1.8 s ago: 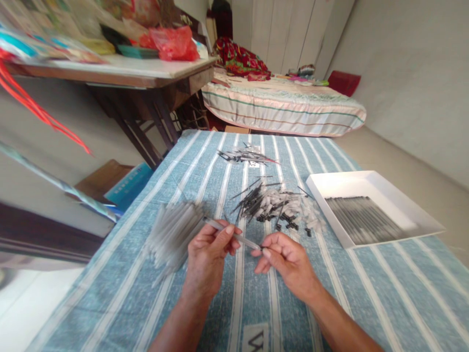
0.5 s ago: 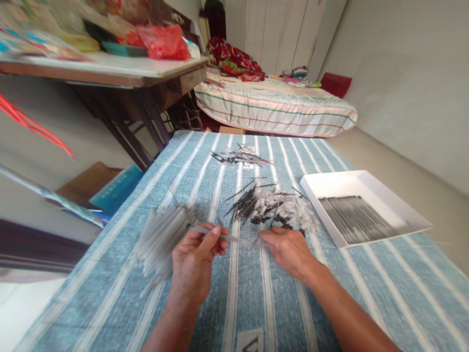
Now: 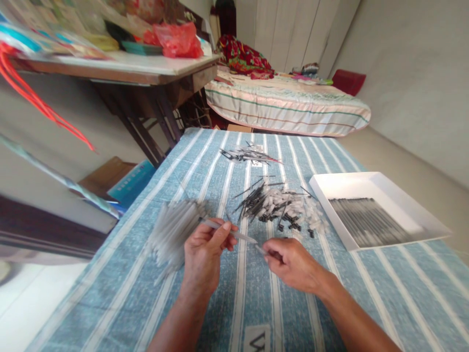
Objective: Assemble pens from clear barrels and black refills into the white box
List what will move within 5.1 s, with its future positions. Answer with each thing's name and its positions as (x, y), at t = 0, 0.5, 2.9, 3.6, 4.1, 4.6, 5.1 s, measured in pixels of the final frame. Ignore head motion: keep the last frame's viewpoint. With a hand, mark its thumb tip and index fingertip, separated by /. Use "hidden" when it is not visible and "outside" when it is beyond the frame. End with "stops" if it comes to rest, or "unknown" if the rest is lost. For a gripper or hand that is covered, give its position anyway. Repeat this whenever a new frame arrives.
clear pen barrel with black refill: (233, 233) (242, 239) (365, 220) hidden hidden hidden hidden
clear pen barrel: hidden hidden hidden hidden (211, 230) (241, 238) (245, 243)
left hand: (232, 225)/(229, 228) (242, 229)/(237, 229) unknown
right hand: (270, 256)/(270, 264) (269, 259)/(269, 267) (372, 223)/(373, 231) (372, 220)/(375, 226) (308, 238)/(305, 245) (290, 225)/(288, 229) (280, 213)/(283, 221)

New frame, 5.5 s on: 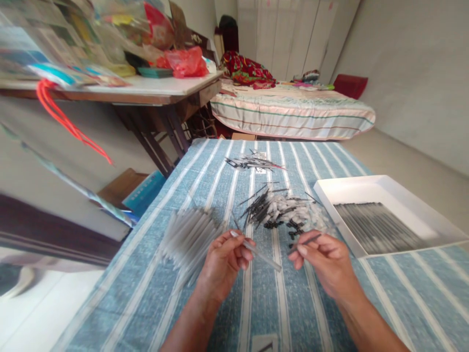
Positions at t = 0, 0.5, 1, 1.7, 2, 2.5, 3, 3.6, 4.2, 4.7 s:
clear pen barrel: (256, 252) (253, 244) (257, 242) (273, 272) (267, 272) (256, 260) (259, 263) (263, 269) stops
black pen refill: (306, 242) (316, 252) (313, 246) (303, 251) (285, 265) hidden hidden hidden hidden hidden
small black pen end plug: hidden hidden hidden hidden hidden (291, 243) (288, 247) (288, 251) (284, 254) (283, 255)
left hand: (246, 237)/(243, 240) (240, 237)/(238, 236) (243, 238)/(240, 237) (281, 284)/(285, 273) (283, 286)/(291, 288) (264, 261)/(273, 241) (271, 261)/(280, 244) (274, 267)/(279, 265) stops
right hand: (298, 246)/(298, 245) (309, 258)/(308, 252) (306, 250)/(306, 243) (297, 257)/(292, 252) (285, 279)/(267, 277) (295, 241)/(291, 242) (290, 248)/(290, 247) (292, 250)/(287, 250) (288, 254)/(283, 253) (287, 254)/(283, 253)

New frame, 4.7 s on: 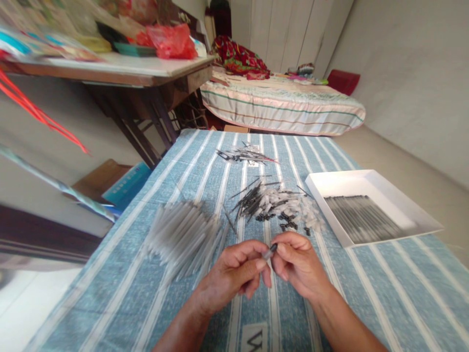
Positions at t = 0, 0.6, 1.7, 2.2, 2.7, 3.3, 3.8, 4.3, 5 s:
clear pen barrel: (254, 265) (254, 262) (256, 264) (256, 261) (256, 261) (253, 259) (253, 255) (238, 239) (238, 239)
small black pen end plug: (273, 247) (272, 251) (271, 257) (271, 253) (271, 255) (270, 248) (270, 242) (224, 220) (209, 218)
clear pen cap: hidden hidden hidden hidden hidden hidden hidden (294, 223) (265, 256)
left hand: (266, 261)/(271, 259) (268, 260)/(271, 264) (268, 266)/(272, 270) (268, 263)/(270, 268) (270, 266)/(271, 266) (263, 264)/(260, 272) (261, 261)/(254, 272) (250, 240)/(249, 240) (239, 232)/(238, 232)
right hand: (278, 247)/(274, 246) (276, 254)/(272, 253) (274, 253)/(279, 264) (273, 250)/(278, 262) (273, 250)/(282, 265) (269, 246)/(279, 260) (292, 222)/(288, 225) (295, 225)/(295, 230) (268, 261)/(269, 263)

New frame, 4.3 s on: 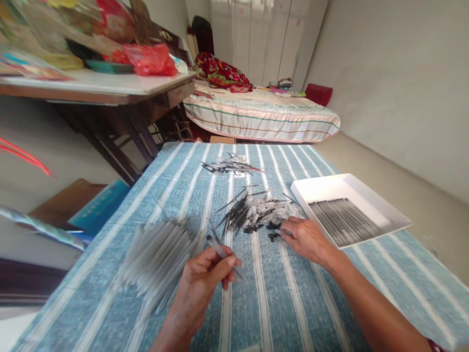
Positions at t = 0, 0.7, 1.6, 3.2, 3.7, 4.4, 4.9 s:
clear pen barrel: (225, 258) (225, 258) (227, 258) (351, 219) (350, 219) (353, 220) hidden
small black pen end plug: (209, 239) (193, 239) (197, 241) hidden hidden hidden hidden
clear pen cap: (282, 233) (254, 273) (250, 271) hidden hidden hidden hidden
left hand: (237, 257)/(237, 257) (225, 251)/(225, 251) (229, 251)/(228, 253) unknown
right hand: (284, 236)/(285, 240) (257, 278)/(259, 280) (249, 272)/(252, 276) (350, 219)/(348, 225) (352, 220)/(352, 226) (349, 218)/(351, 225) (242, 256)/(245, 263)

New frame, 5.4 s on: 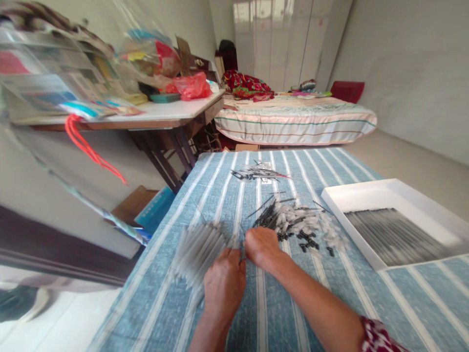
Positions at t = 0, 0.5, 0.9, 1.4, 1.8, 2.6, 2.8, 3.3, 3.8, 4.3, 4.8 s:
clear pen barrel: hidden (227, 255) (266, 265) (270, 267) (274, 257) (268, 261) (269, 263) (270, 267) (270, 268) stops
black pen refill: (244, 241) (248, 227) (292, 231) (289, 238) (283, 236) hidden hidden hidden hidden hidden hidden
small black pen end plug: hidden hidden hidden hidden hidden (301, 239) (300, 238) (287, 256) (284, 258) (281, 262) (279, 261)
left hand: (240, 261)/(242, 263) (243, 264)/(246, 268) (271, 264)/(270, 269) (276, 267)/(274, 269) (276, 266)/(278, 257) (271, 266)/(272, 246) (273, 268)/(277, 252) (278, 268)/(283, 257) (279, 271)/(283, 262) (278, 273)/(285, 272) (277, 274)/(283, 273)
right hand: (245, 244)/(248, 245) (252, 232)/(250, 235) (298, 222)/(300, 231) (297, 222)/(299, 231) (279, 247)/(279, 256) (303, 244)/(304, 248) (298, 243)/(300, 246) (291, 257)/(289, 255) (286, 259)/(286, 258) (284, 265)/(282, 264) (279, 257)/(291, 273)

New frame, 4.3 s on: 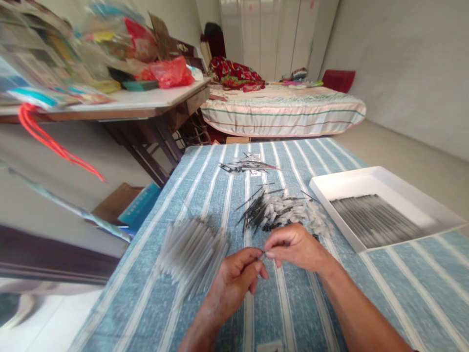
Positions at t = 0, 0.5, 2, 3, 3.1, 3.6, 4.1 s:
left hand: (262, 263)/(268, 263) (261, 264)/(267, 263) (260, 261)/(262, 259) (257, 261)/(258, 270) (257, 261)/(257, 269) (258, 257)/(252, 268) unknown
right hand: (267, 255)/(266, 255) (263, 248)/(275, 262) (262, 244)/(275, 259) (263, 240)/(274, 252) (263, 238)/(272, 250) (260, 253)/(256, 256) (264, 252)/(261, 244)

